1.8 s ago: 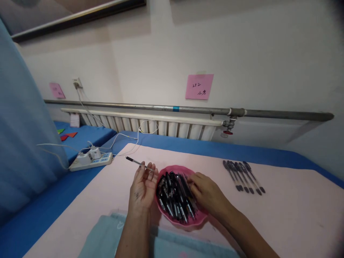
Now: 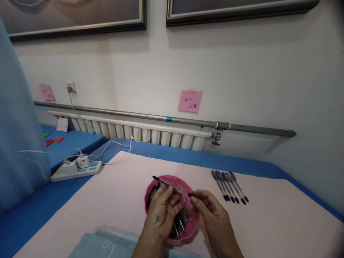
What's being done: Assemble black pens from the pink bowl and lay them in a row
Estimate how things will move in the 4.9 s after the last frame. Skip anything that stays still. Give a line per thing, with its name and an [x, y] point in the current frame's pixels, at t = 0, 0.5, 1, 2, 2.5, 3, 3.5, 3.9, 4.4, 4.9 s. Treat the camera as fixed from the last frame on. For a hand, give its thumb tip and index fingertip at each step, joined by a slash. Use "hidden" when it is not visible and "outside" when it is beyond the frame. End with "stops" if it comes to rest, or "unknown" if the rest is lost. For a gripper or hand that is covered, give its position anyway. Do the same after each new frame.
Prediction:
clear pen barrel with black grip: [167, 185] [167, 185] [167, 186] [165, 186] [163, 185] [175, 189] stops
small black pen end cap: [191, 195] [191, 201] hidden hidden [188, 206] [192, 198] [190, 198] [190, 200] [189, 200] [189, 203]
left hand: [174, 185]/[171, 187] [174, 185]/[171, 187] [171, 186]/[170, 186] [172, 186]/[170, 189] [169, 184]/[168, 186] [179, 187]/[175, 190] [180, 188]/[178, 192] [182, 190]/[179, 193] stops
right hand: [191, 198]/[192, 195] [193, 200]/[189, 197] [186, 207]/[180, 190] [186, 212]/[182, 191] [189, 207]/[185, 190] [192, 201]/[191, 197] [193, 202]/[190, 198] [193, 204]/[189, 200] [188, 204]/[186, 199] [190, 206]/[186, 210]

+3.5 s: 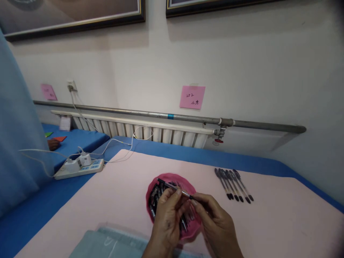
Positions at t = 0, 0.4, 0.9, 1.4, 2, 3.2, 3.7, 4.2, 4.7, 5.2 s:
small black pen end cap: [191, 197] [192, 198] [190, 198] [190, 201] [191, 204] [190, 203] [190, 203] stops
right hand: [194, 201]/[191, 197] [195, 203]/[190, 199] [190, 202]/[188, 197] [192, 204]/[188, 208] [189, 205]/[189, 206] [189, 207]/[189, 210] [189, 205]/[188, 206] [189, 206]/[185, 204] [191, 207]/[186, 207] [191, 199]/[192, 207]

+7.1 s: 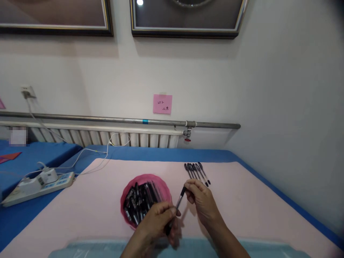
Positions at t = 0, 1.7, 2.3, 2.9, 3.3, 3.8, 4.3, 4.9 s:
clear pen barrel with black grip: [177, 205] [152, 187] [182, 208] [183, 212] stops
thin black ink refill: hidden [192, 215] [218, 184] [218, 186] stops
left hand: [179, 206]/[179, 215] [154, 187]/[153, 187] [183, 214]/[184, 214] stops
right hand: [185, 183]/[187, 187] [189, 229]/[193, 240] [209, 186]/[206, 187] [210, 186]/[206, 188] [210, 186]/[208, 188] stops

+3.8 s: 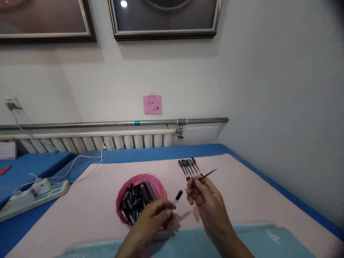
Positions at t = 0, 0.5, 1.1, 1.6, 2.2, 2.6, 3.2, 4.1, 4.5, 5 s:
clear pen barrel with black grip: [173, 205] [172, 206] [172, 205] [172, 205] [172, 206] [173, 206] [166, 212] [164, 216] [148, 206] [130, 197]
small black pen end cap: hidden hidden hidden hidden hidden hidden hidden hidden outside [150, 238]
thin black ink refill: [202, 178] [201, 178] [202, 179] [201, 180] [202, 179] [201, 179] [192, 184] [180, 193] [154, 180] [130, 178]
left hand: [174, 209]/[176, 209] [174, 209]/[175, 210] [173, 209]/[175, 210] [173, 210]/[175, 210] [173, 210]/[175, 211] [173, 210]/[174, 211] [174, 203]/[179, 204] [171, 202]/[174, 203] [152, 188]/[152, 193] [131, 179]/[135, 179]
right hand: [195, 180]/[194, 182] [195, 180]/[194, 181] [195, 180]/[194, 182] [196, 180]/[194, 182] [196, 182]/[193, 183] [197, 181]/[195, 181] [186, 186]/[183, 192] [176, 194]/[177, 201] [176, 195]/[174, 200] outside

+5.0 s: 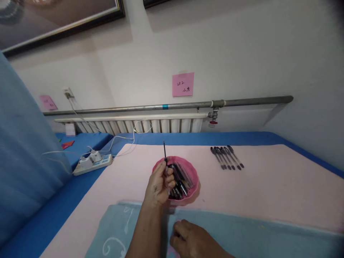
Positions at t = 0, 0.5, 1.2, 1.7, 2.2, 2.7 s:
clear pen barrel with black grip: [167, 174] [178, 173] [186, 173] stops
small black pen end cap: [193, 213] [202, 189] [207, 186] [206, 186] [207, 187] [207, 190]
thin black ink refill: [166, 158] [165, 158] [168, 160] [169, 160] [171, 161] [172, 162]
left hand: [167, 159]/[170, 159] [173, 163]/[171, 164] [181, 165]/[177, 166] [182, 165]/[178, 166] [184, 166]/[180, 167] [185, 166]/[181, 168]
right hand: [174, 238]/[174, 250] [203, 188]/[201, 188] [206, 186]/[207, 187] [204, 187]/[204, 187] [205, 188]/[203, 193] [204, 192]/[204, 193]

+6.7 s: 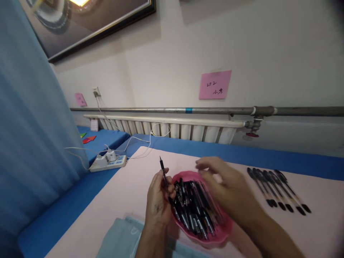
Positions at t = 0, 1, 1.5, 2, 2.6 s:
clear pen barrel with black grip: [166, 181] [167, 181] [168, 181] [173, 182] [190, 192]
left hand: [163, 170]/[167, 170] [165, 170]/[169, 170] [167, 170]/[170, 171] [173, 172]/[176, 175] [193, 182]/[194, 189]
right hand: [199, 176]/[193, 176] [195, 183]/[192, 185] [194, 183]/[192, 187] [193, 174]/[189, 178] [202, 164]/[200, 168]

